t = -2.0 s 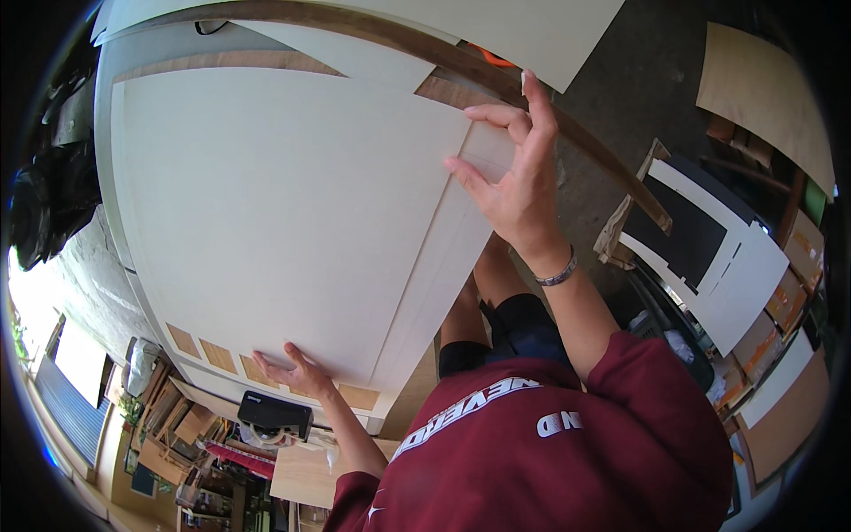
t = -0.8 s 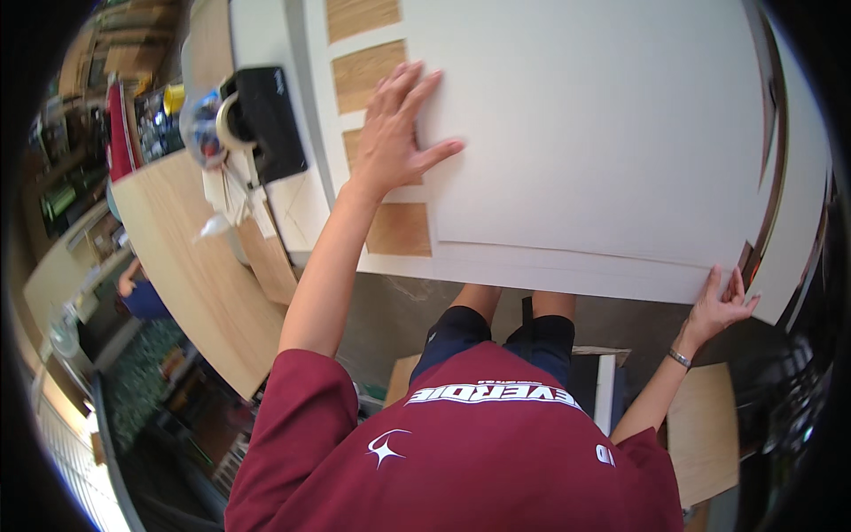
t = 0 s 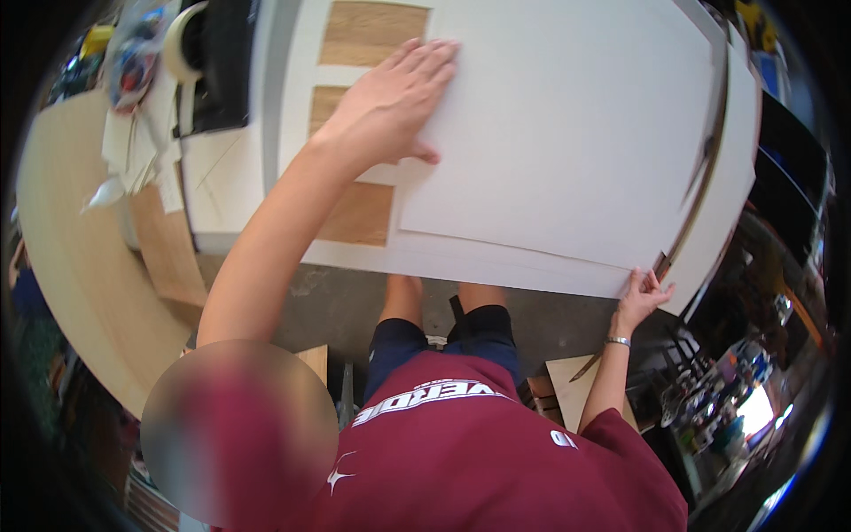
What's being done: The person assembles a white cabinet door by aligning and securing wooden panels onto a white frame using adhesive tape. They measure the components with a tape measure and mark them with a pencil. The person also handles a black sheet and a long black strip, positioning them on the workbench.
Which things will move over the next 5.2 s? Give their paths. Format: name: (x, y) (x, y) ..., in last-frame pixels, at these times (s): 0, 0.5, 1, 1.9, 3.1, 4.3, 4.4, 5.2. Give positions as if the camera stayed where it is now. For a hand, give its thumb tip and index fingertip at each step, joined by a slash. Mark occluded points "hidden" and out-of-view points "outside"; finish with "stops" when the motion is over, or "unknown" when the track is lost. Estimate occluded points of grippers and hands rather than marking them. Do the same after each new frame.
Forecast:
large white sheet: (565, 126) (558, 106) (569, 105) stops
piece of masking tape: (670, 287) (665, 287) (666, 278) (599, 256) (559, 247) (555, 244) (560, 240) hidden
left hand: (429, 144)/(463, 58) (511, 232)/(577, 198) (538, 231)/(589, 232) (541, 222)/(592, 231) (538, 218)/(593, 189) (541, 224)/(596, 189) (540, 225)/(597, 189) (529, 218)/(577, 184)
right hand: (637, 268)/(671, 281) (630, 267)/(669, 282) (635, 268)/(665, 276) (602, 257)/(613, 249) (561, 247)/(576, 241) (566, 256)/(565, 249) (569, 258)/(567, 250) (529, 234)/(546, 222)

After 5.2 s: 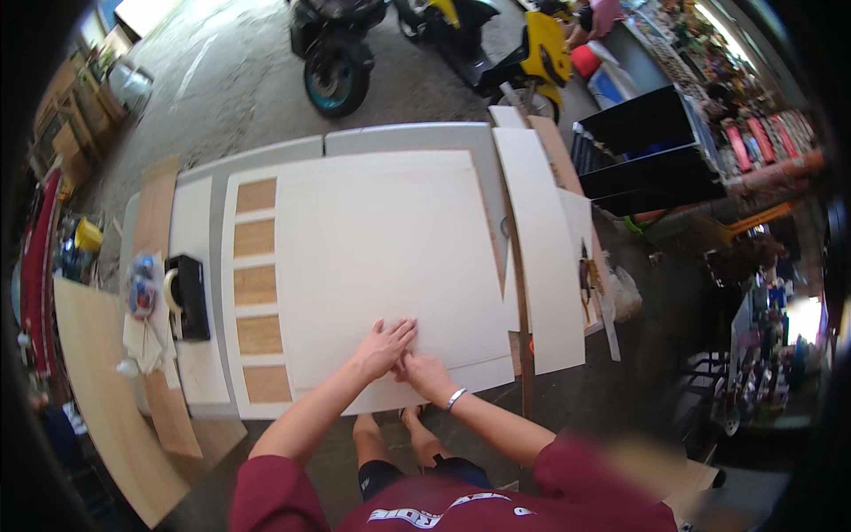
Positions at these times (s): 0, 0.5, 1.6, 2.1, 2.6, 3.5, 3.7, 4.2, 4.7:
black tape dispenser: (185, 298) (185, 298) (185, 298) (185, 298) (185, 298) (202, 294) (192, 281) (183, 234) (178, 222)
left hand: (395, 364)/(415, 326) (408, 363)/(423, 327) (399, 375)/(410, 333) (374, 240)/(364, 197) (374, 193)/(366, 186) (398, 201)/(390, 179) (394, 204)/(386, 185) (390, 214)/(385, 190) (406, 202)/(394, 179)
right hand: (398, 374)/(409, 361) (416, 374)/(436, 360) (416, 375)/(420, 324) (418, 379)/(423, 326) (412, 308)/(415, 288) (209, 347)/(202, 332) (200, 320)/(194, 306) (184, 241)/(185, 226) (198, 225)/(193, 220)

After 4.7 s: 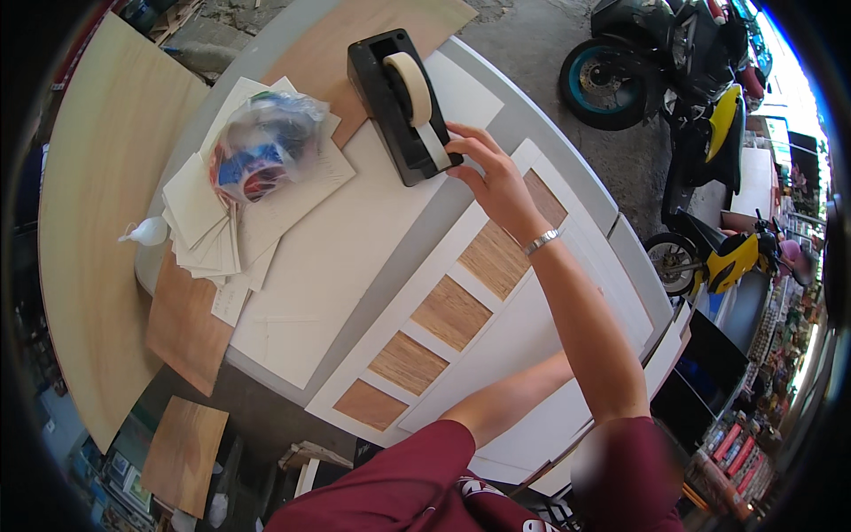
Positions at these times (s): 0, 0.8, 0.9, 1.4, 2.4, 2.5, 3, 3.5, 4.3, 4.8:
piece of masking tape: hidden (507, 191) (516, 200) (612, 300) (607, 294) (606, 292) (601, 285) (609, 298) hidden hidden
left hand: (600, 337)/(613, 311) (577, 322)/(592, 296) (573, 321)/(588, 294) (555, 332)/(589, 292) unknown
right hand: (447, 165)/(444, 147) (520, 203)/(519, 200) (532, 213)/(530, 208) (617, 299)/(615, 302) (614, 296)/(618, 295) (611, 292)/(614, 292) (610, 287)/(612, 289) (618, 297)/(619, 299) (563, 373)/(587, 348) (426, 128)/(433, 133)

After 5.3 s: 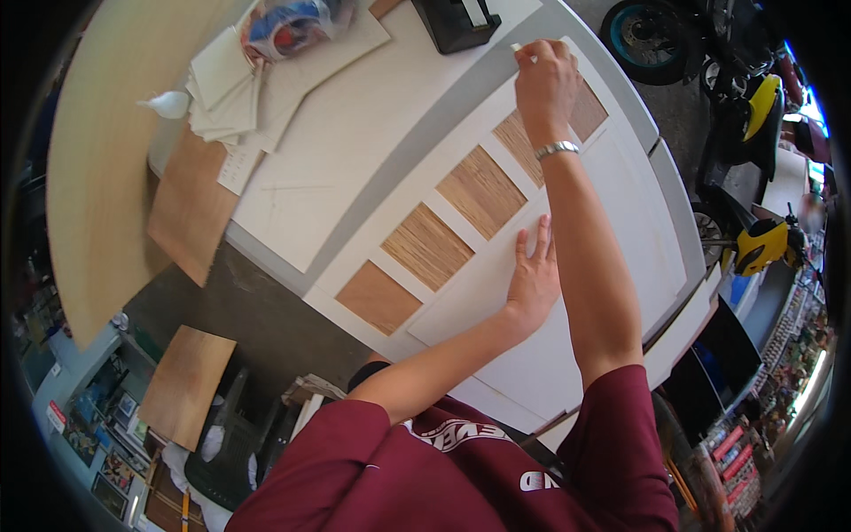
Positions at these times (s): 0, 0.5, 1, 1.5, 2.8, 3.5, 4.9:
piece of masking tape: (517, 49) (515, 221) (505, 229) (508, 224) (517, 224) (529, 214) (518, 229)
left hand: (550, 273)/(559, 240) (530, 277)/(537, 245) (528, 275)/(535, 243) (527, 275)/(535, 243) (518, 285)/(522, 245) (515, 300)/(516, 249) (529, 313)/(558, 273)
right hand: (526, 58)/(527, 57) (523, 217)/(518, 203) (514, 214)/(510, 206) (524, 206)/(526, 189) (529, 233)/(515, 218) (537, 230)/(527, 212) (650, 290)/(655, 276)

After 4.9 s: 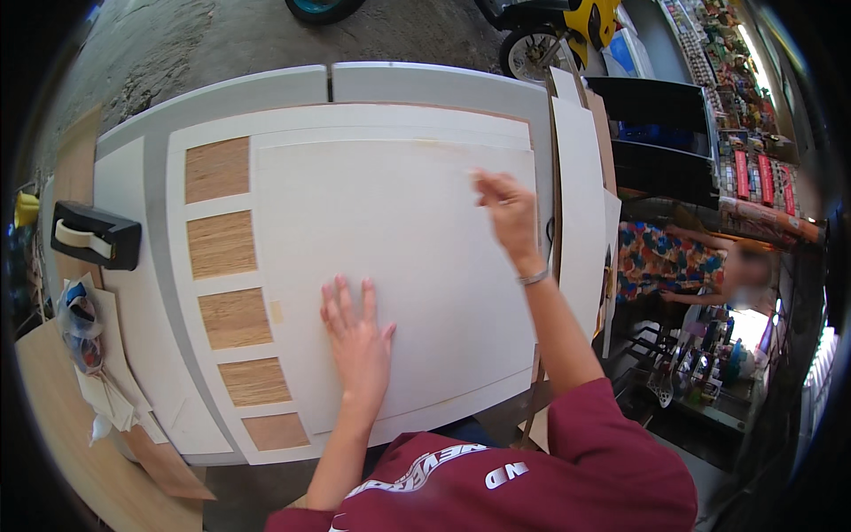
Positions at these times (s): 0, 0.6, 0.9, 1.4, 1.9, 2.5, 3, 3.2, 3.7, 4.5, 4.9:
piece of masking tape: (472, 174) (513, 150) (512, 149) (515, 147) (519, 148) (519, 145) hidden hidden hidden hidden (535, 154)
piece of masking tape: hidden hidden hidden hidden hidden hidden hidden hidden (99, 240) (517, 354) (541, 384)
left hand: (390, 329)/(367, 282) (513, 213)/(512, 167) (511, 212)/(513, 164) (512, 212)/(513, 165) (514, 212)/(514, 165) (515, 212)/(514, 167) (486, 380)/(491, 356) (453, 395)/(455, 369) (446, 396)/(450, 371) (434, 400)/(445, 375) (471, 384)/(494, 367)
right hand: (483, 186)/(471, 170) (513, 143)/(517, 143) (509, 143)/(515, 141) (519, 142)/(531, 137) (520, 141)/(525, 140) (523, 138)/(530, 135) (237, 200)/(242, 192) (122, 214)/(136, 198) (127, 215)/(138, 208) (522, 343)/(522, 338) (512, 377)/(506, 375)

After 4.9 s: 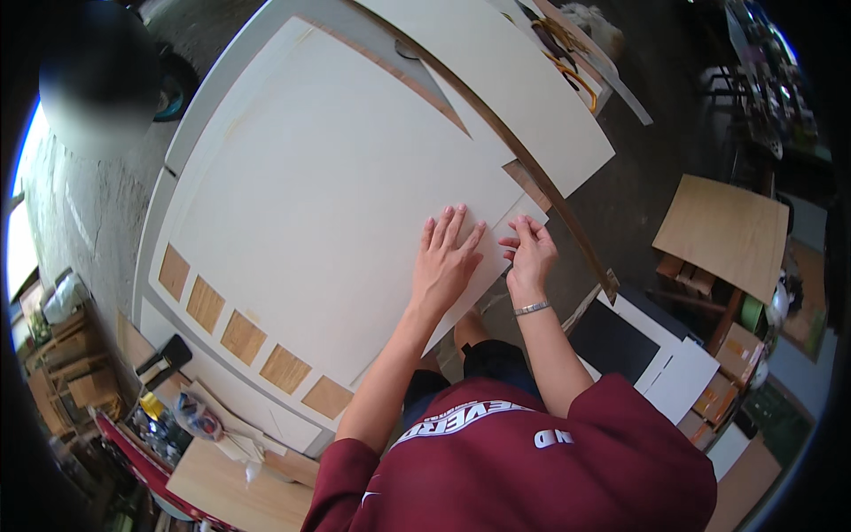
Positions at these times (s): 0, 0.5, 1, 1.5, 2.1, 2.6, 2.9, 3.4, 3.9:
piece of masking tape: (519, 217) (514, 199) (502, 204) (511, 205) (517, 214) (515, 236) (515, 236) (515, 236) hidden
left hand: (475, 257)/(482, 224) (477, 246)/(485, 219) (479, 244)/(485, 218) (486, 242)/(492, 217) (493, 253)/(489, 222) (400, 445)/(385, 444) (451, 433)/(439, 430) (428, 428)/(414, 423) (435, 362)/(411, 352)
right hand: (522, 218)/(519, 220) (521, 198)/(517, 205) (507, 205)/(511, 224) (532, 194)/(534, 203) (533, 199)/(534, 206) (480, 255)/(482, 255) (464, 260)/(465, 250) (490, 202)/(500, 188) (497, 179)/(509, 149)

